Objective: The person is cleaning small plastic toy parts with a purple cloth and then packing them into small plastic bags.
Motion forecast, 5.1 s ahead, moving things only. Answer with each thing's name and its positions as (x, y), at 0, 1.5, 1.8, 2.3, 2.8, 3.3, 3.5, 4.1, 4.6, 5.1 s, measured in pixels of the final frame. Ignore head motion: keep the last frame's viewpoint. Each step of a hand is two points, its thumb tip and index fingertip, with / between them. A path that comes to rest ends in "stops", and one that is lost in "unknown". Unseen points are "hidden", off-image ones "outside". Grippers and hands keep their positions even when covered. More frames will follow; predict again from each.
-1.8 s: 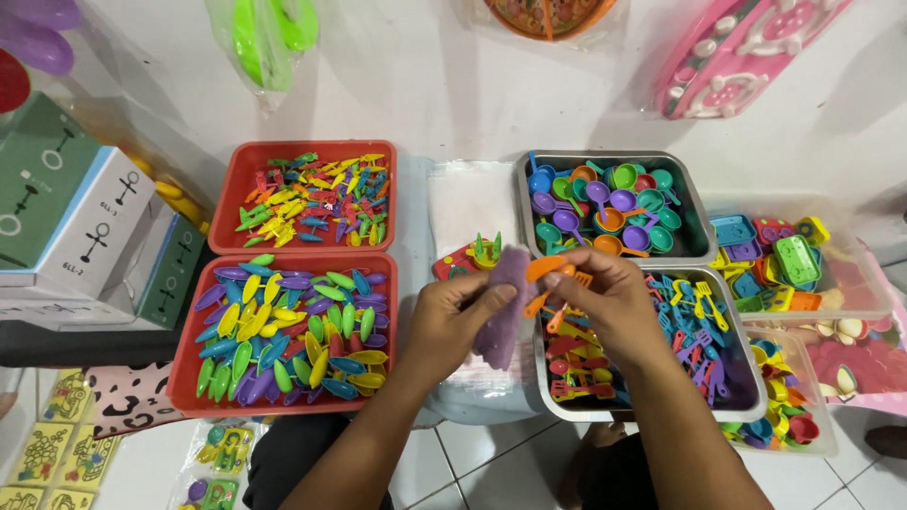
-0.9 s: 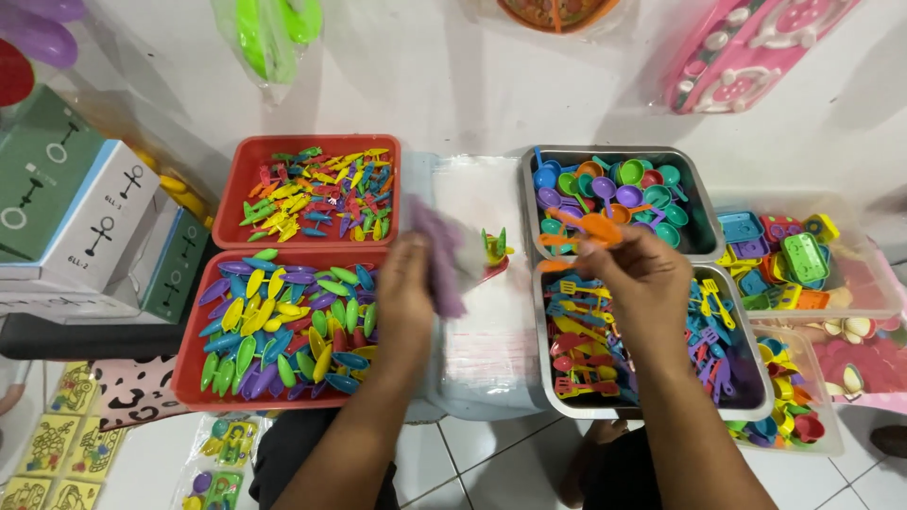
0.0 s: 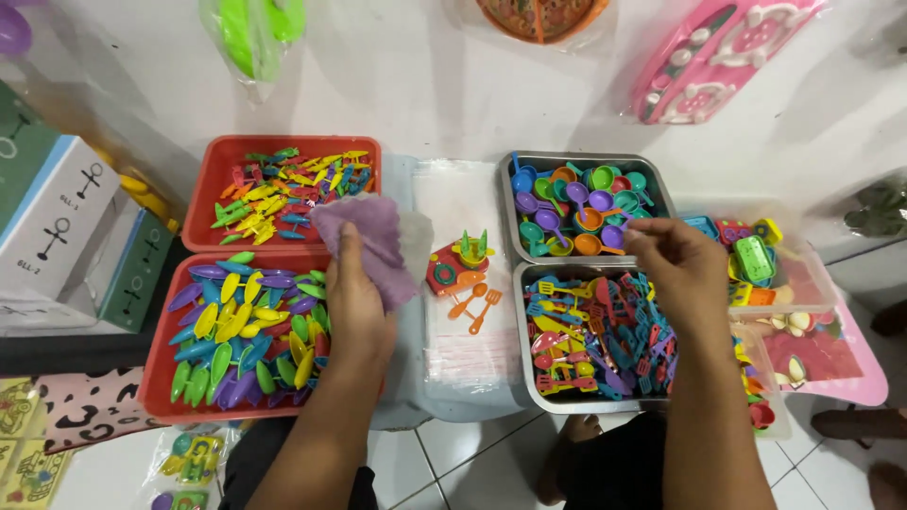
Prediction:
purple cloth: (377, 245) (437, 263) (473, 274) (493, 290) (510, 294) (477, 274) (465, 271) (507, 297) (476, 273) (487, 289)
purple toy pan: (614, 237) (552, 194) (489, 255) (504, 264) (491, 257) (480, 250) (472, 247) (484, 258) (493, 267) (522, 253)
left hand: (348, 219)/(365, 219) (427, 242)/(444, 285) (439, 262)/(469, 264) (490, 284)/(488, 277) (502, 296)/(504, 271) (459, 278)/(475, 279) (461, 267)/(476, 261) (487, 297)/(504, 273) (472, 286)/(485, 285) (501, 287)/(463, 311)
right hand: (632, 239)/(634, 224) (565, 213)/(565, 208) (508, 267)/(502, 260) (530, 299)/(519, 293) (543, 313)/(536, 303) (510, 294)/(499, 265) (501, 299)/(482, 277) (534, 303)/(528, 289) (489, 308)/(484, 310) (505, 285)/(497, 267)

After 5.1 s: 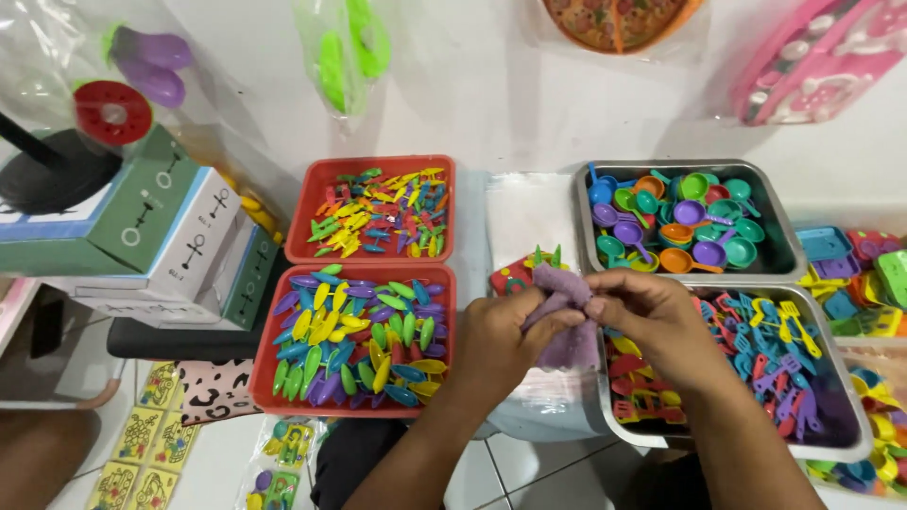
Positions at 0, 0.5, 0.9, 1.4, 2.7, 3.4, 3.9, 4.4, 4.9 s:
purple cloth: (564, 315) (538, 277) (522, 280) (581, 281) (551, 284) (612, 305) (616, 288) (602, 287) (594, 315)
purple toy pan: (601, 277) (635, 262) (569, 314) hidden hidden hidden hidden hidden hidden
small yellow toy vegetable pair: hidden hidden hidden hidden hidden hidden hidden (485, 251) (567, 299)
left hand: (579, 313)/(539, 335) (528, 271)/(532, 295) (500, 267)/(510, 275) (571, 311)/(549, 267) (557, 289)/(532, 255) (487, 299)/(475, 258) (335, 249)/(337, 224) (481, 271)/(485, 225) (591, 311)/(588, 297)
right hand: (584, 308)/(576, 289) (645, 255)/(643, 234) (577, 295)/(575, 274) (585, 299)/(589, 287) (567, 318)/(546, 294) (630, 296)/(620, 292) (646, 285)/(642, 266) (642, 281)/(632, 269) (604, 330)/(602, 255)

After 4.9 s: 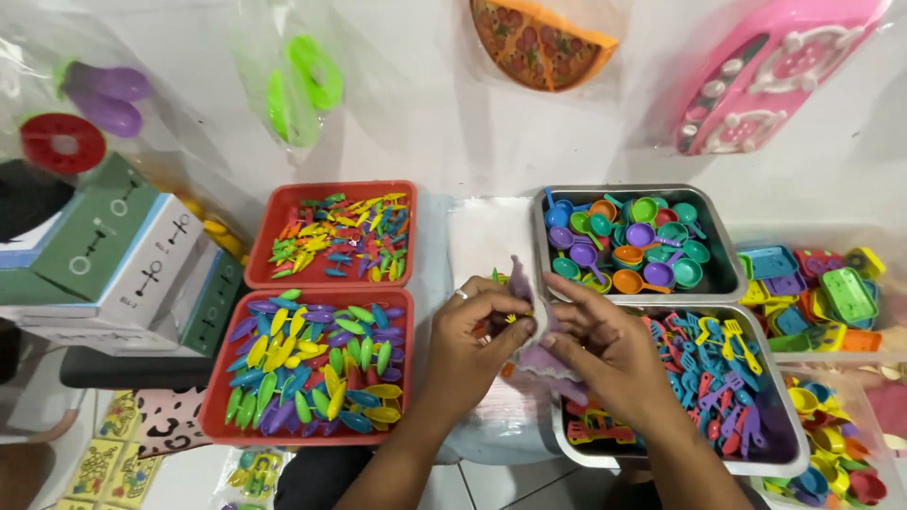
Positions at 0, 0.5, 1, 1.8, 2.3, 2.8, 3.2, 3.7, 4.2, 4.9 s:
purple cloth: (539, 333) (513, 310) (518, 320) (528, 324) (532, 333) (514, 325) (526, 340) (539, 311) stops
small yellow toy vegetable pair: (510, 319) hidden hidden hidden hidden hidden hidden (516, 313) (505, 313) (507, 300)
left hand: (532, 330)/(530, 316) (496, 334)/(496, 316) (498, 332)/(499, 325) (508, 334)/(491, 309) (510, 337)/(493, 330) (502, 336)/(490, 311) (508, 335)/(494, 295) (511, 325)/(493, 300) (512, 328)/(507, 314) (503, 316)/(501, 309)
right hand: (548, 348)/(545, 276) (537, 344)/(540, 296) (531, 336)/(537, 320) (536, 348)/(549, 338) (533, 344)/(544, 336) (532, 348)/(519, 311) (527, 349)/(538, 328) (542, 314)/(547, 296) (541, 328)/(533, 311) (567, 303)/(542, 298)

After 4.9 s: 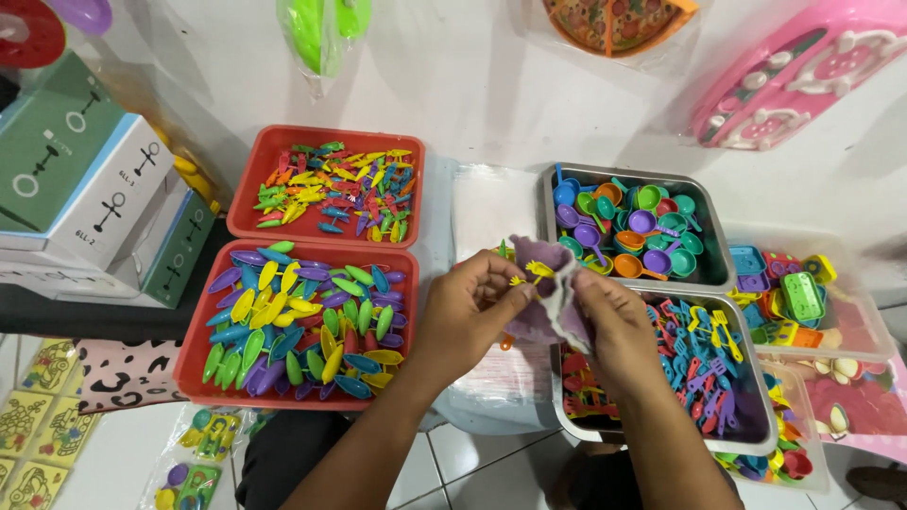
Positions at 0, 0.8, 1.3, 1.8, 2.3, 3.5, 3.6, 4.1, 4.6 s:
purple cloth: (550, 295) (551, 304) (553, 323) (547, 323) (551, 316) (559, 300) (558, 291) (660, 259) (679, 260)
small yellow toy vegetable pair: (533, 273) (546, 275) (563, 292) (559, 298) (563, 294) (568, 265) (560, 259) (521, 258) (505, 259)
left hand: (529, 291)/(524, 283) (544, 290)/(536, 273) (551, 301)/(532, 281) (551, 303)/(525, 276) (552, 298)/(530, 272) (556, 283)/(551, 281) (552, 274)/(543, 270) (510, 255)/(505, 256) (389, 248)/(387, 234)
right hand: (583, 282)/(556, 276) (576, 322)/(552, 281) (558, 308)/(543, 305) (557, 310)/(536, 302) (559, 306)/(553, 297) (541, 342)/(568, 236) (582, 318)/(567, 257) (688, 259)/(690, 265) (693, 274)/(691, 241)

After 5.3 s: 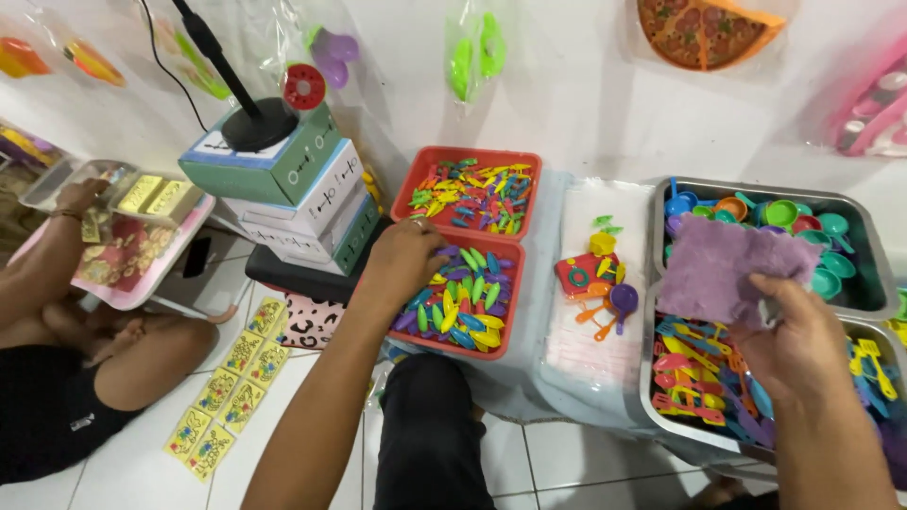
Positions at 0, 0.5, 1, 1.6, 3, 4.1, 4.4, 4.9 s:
purple cloth: (734, 272) (702, 267) (701, 288) (648, 304) (665, 308) (693, 270) (662, 272) (679, 277)
purple toy eggplant pair: hidden (530, 238) (671, 253) hidden (633, 293) (638, 264) (654, 262) (658, 253)
left hand: (443, 260)/(441, 246) (535, 256)/(530, 234) (675, 286)/(680, 233) (625, 291)/(645, 284) (634, 310)/(634, 293) (619, 277)/(624, 263) (640, 274)/(643, 260) (644, 273)/(643, 262)
right hand: (764, 283)/(758, 268) (734, 278)/(730, 265) (713, 288)/(705, 268) (654, 294)/(660, 296) (674, 291)/(672, 311) (754, 244)/(699, 243) (670, 269)/(644, 268) (715, 270)/(680, 267)

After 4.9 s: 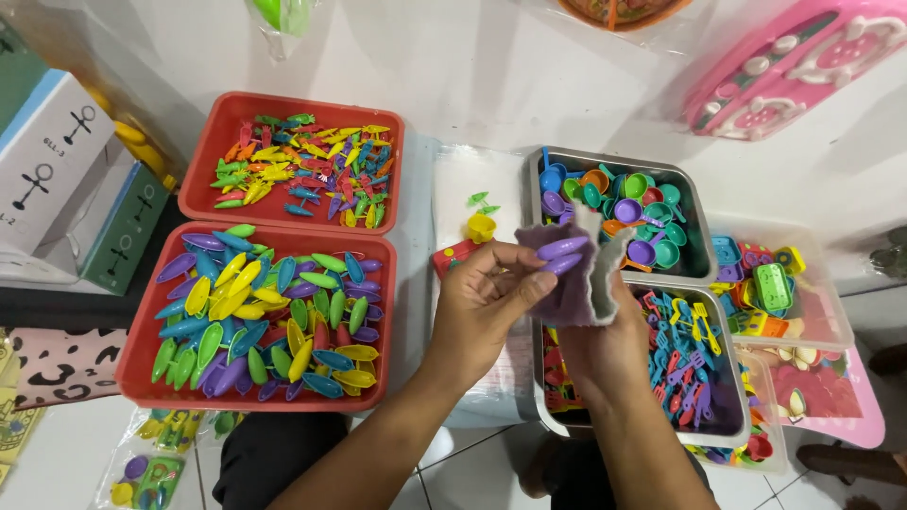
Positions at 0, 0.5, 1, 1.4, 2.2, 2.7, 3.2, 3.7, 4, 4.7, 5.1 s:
purple cloth: (578, 275) (560, 261) (550, 298) (542, 293) (541, 313) (549, 290) (573, 277) (570, 287) (568, 287) (629, 264) (626, 282)
purple toy eggplant pair: (563, 254) (559, 256) (550, 258) (543, 260) (525, 285) (530, 260) (543, 263) (550, 263) (541, 264) (532, 242) (502, 267)
left hand: (550, 281)/(545, 262) (548, 284)/(549, 272) (515, 273)/(522, 246) (517, 277)/(528, 252) (514, 280)/(526, 259) (537, 279)/(538, 265) (539, 268)/(539, 260) (549, 285)/(545, 276) (543, 290)/(533, 291) (526, 264)/(519, 251) (498, 287)/(493, 255)
right hand: (615, 268)/(580, 264) (566, 278)/(552, 265) (553, 285)/(559, 286) (543, 286)/(548, 282) (534, 308)/(544, 302) (566, 285)/(554, 284) (583, 284)/(567, 285) (549, 299)/(591, 249) (558, 297)/(594, 259) (656, 252)/(683, 229) (724, 247)/(641, 236)

